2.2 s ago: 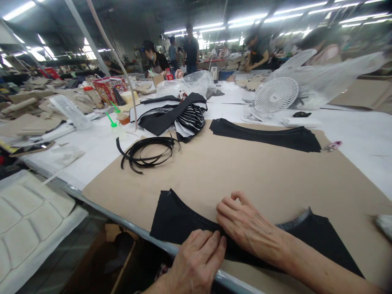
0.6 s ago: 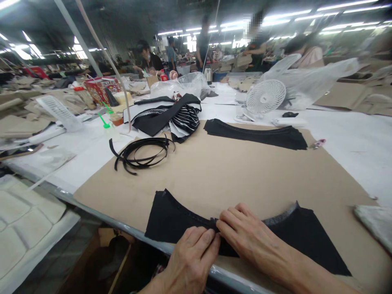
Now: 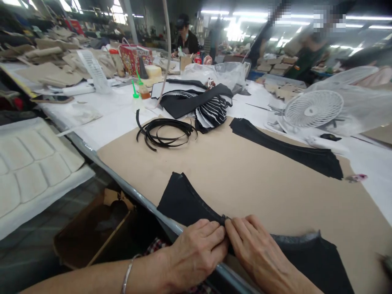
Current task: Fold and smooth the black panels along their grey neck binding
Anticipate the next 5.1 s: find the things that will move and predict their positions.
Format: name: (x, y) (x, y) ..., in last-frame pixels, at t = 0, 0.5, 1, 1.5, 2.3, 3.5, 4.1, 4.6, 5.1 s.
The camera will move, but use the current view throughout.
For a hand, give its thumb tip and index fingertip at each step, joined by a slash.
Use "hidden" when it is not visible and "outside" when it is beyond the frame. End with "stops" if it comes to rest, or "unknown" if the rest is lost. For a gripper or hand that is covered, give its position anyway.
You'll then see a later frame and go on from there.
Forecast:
left hand: (226, 251)/(226, 245) (224, 250)/(227, 242) (223, 251)/(231, 237) (223, 249)/(230, 235) (221, 254)/(230, 236) (217, 240)/(230, 225) (209, 229)/(227, 221) (208, 226)/(224, 216) (210, 227)/(224, 219)
right hand: (240, 236)/(227, 236) (240, 235)/(227, 234) (238, 232)/(228, 232) (237, 234)/(229, 237) (237, 234)/(226, 227) (252, 251)/(233, 232) (238, 229)/(233, 214) (235, 227)/(232, 221) (232, 217)/(229, 221)

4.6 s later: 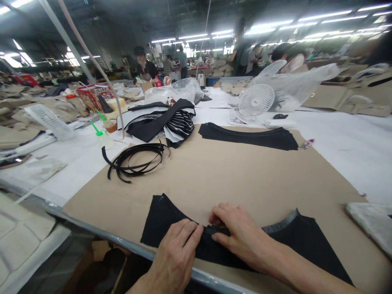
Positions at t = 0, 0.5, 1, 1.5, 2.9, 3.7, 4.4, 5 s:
black panel with grey neck binding: (233, 247) (232, 246) (231, 246) (230, 249) (235, 250) (227, 250) (232, 251) (233, 257)
left hand: (192, 243)/(205, 227) (193, 244)/(205, 229) (191, 240)/(204, 226) (206, 234)/(218, 230) (203, 257)/(219, 238) (202, 249)/(216, 233) (218, 237)/(237, 237) (207, 253)/(219, 231)
right hand: (219, 233)/(214, 228) (214, 223)/(212, 229) (220, 238)/(215, 225) (229, 238)/(228, 234) (234, 245)/(225, 245) (236, 247)/(225, 235) (243, 241)/(239, 242) (246, 247)/(243, 247)

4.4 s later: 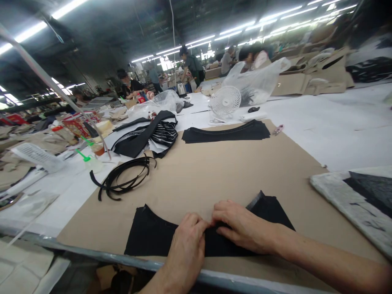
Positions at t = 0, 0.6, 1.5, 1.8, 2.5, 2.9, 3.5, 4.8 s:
black panel with grey neck binding: (211, 242) (211, 247) (216, 249) (215, 251) (210, 247) (209, 247) (207, 245) (206, 244)
left hand: (199, 232)/(216, 228) (190, 249)/(197, 226) (204, 256)/(216, 234) (202, 252)/(217, 238) (222, 250)/(234, 234) (225, 244)/(236, 229) (235, 241)/(250, 232) (239, 243)/(257, 227)
right hand: (221, 230)/(217, 233) (223, 235)/(220, 236) (230, 237)/(222, 240) (236, 237)/(230, 238) (245, 236)/(240, 238) (253, 237)/(243, 233) (262, 233)/(257, 235) (272, 230)/(263, 233)

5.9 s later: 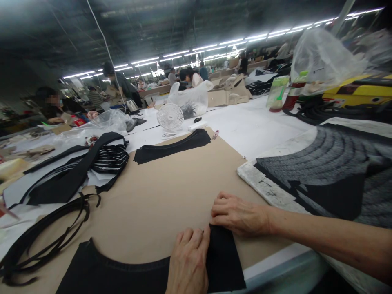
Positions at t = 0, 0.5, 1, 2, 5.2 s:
black panel with grey neck binding: (156, 277) (156, 276) (156, 275) (155, 279) (171, 147)
left hand: (196, 252)/(210, 226) (202, 247)/(212, 226) (205, 245)/(213, 227) (201, 251)/(209, 231) (137, 146)/(132, 144)
right hand: (219, 223)/(217, 228) (224, 218)/(212, 221) (225, 231)/(209, 227) (237, 233)/(211, 225) (189, 136)/(191, 134)

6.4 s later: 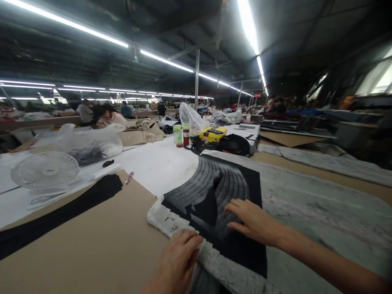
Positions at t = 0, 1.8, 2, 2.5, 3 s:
black panel with grey neck binding: (251, 211) (291, 173) outside hidden hidden
left hand: (195, 251)/(206, 243) (217, 247)/(212, 225) outside/(141, 243) unknown
right hand: (232, 227)/(228, 219) (272, 143)/(268, 149) (149, 229)/(161, 230) unknown

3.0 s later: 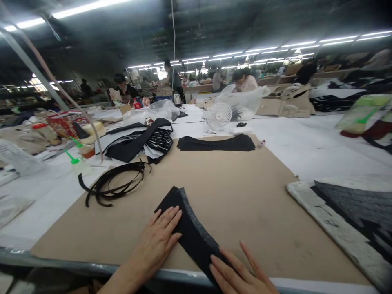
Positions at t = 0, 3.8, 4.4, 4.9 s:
black panel with grey neck binding: (202, 245) (209, 228) stops
thin black strip: hidden (188, 257) (198, 241) (204, 231)
left hand: (178, 230)/(184, 211) (170, 249)/(166, 263) unknown

